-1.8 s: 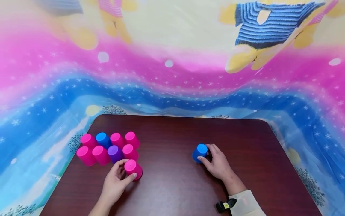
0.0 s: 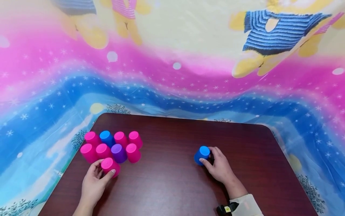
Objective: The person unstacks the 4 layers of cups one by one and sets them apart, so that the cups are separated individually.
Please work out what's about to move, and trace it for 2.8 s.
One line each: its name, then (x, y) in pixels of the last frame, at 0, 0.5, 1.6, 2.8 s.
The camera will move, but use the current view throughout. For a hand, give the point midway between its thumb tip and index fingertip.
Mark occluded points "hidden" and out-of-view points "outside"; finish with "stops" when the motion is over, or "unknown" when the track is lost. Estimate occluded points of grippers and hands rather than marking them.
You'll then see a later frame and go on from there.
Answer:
blue plastic cup: (203, 155) (191, 156) (143, 166) hidden
right hand: (205, 155) (194, 155) (144, 165) unknown

